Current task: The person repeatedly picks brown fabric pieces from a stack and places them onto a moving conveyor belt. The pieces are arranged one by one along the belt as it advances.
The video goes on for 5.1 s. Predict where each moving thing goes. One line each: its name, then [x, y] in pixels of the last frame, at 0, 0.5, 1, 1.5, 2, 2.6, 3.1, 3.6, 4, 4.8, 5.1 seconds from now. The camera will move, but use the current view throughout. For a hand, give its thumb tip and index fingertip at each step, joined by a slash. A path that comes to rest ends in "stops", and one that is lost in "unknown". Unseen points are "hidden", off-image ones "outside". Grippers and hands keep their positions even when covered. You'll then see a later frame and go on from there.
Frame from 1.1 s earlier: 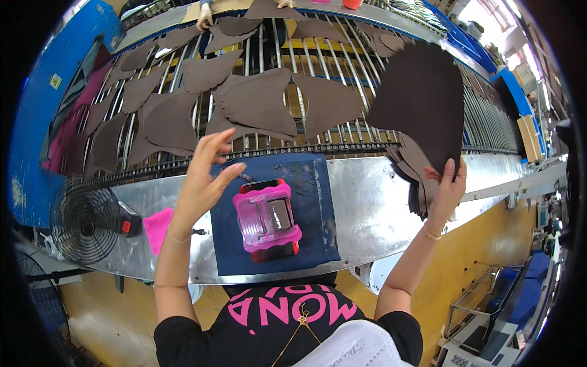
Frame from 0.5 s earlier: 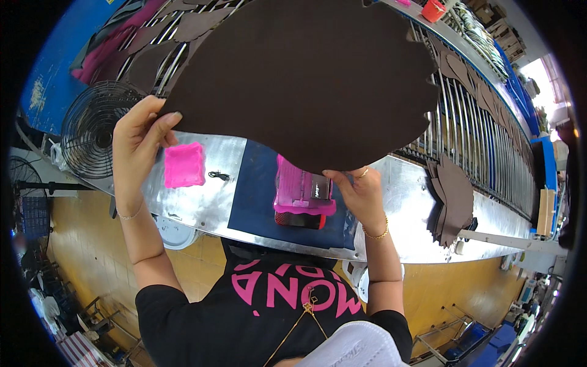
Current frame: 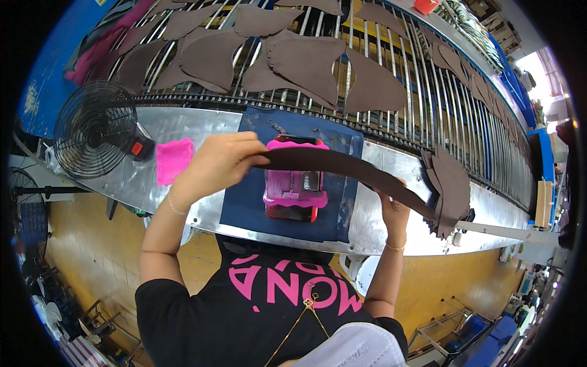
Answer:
brown fabric piece: [344, 167] [436, 123] [381, 97] [368, 93] stops
brown fabric piece: [450, 186] [450, 186] [450, 186] [455, 181] [456, 187] [354, 70] [303, 126] [408, 207] [449, 135] [356, 68] [356, 68]
left hand: [261, 161]/[259, 154] [331, 133]/[338, 108] [222, 120]/[222, 104] [230, 113]/[232, 96] [235, 125]/[237, 103] [228, 76]/[228, 64] [196, 151]/[196, 147] [332, 180]/[329, 174] [448, 62]/[460, 53] [212, 51]/[196, 14] [229, 88]/[212, 56]
right hand: [378, 189]/[377, 183] [455, 174]/[455, 166] [410, 121]/[411, 117] [442, 206]/[454, 215] [452, 212]/[460, 217] [375, 150]/[387, 132] [346, 174]/[345, 168] [420, 227]/[424, 219] [463, 184]/[463, 184] [383, 97]/[388, 99] [449, 196]/[452, 197]

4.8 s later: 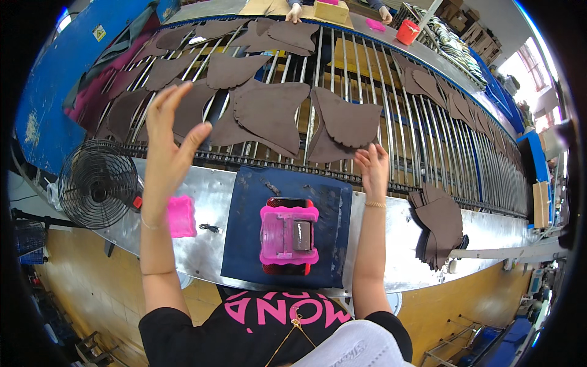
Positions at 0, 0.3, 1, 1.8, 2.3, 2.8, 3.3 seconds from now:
brown fabric piece: [442, 220] [442, 214] [444, 219] [284, 157] [316, 219] [433, 224] [358, 105]
left hand: [206, 124]/[188, 84] [224, 155]/[207, 122] [226, 167]/[207, 134] [163, 177]/[165, 174] [227, 221]/[226, 216] [374, 197]/[374, 196] [391, 58]/[401, 19]
right hand: [372, 145]/[377, 145] [441, 230]/[445, 230] [456, 245]/[461, 243] [317, 222]/[321, 210] [350, 234]/[350, 228] [442, 252]/[450, 243] [371, 131]/[371, 127]

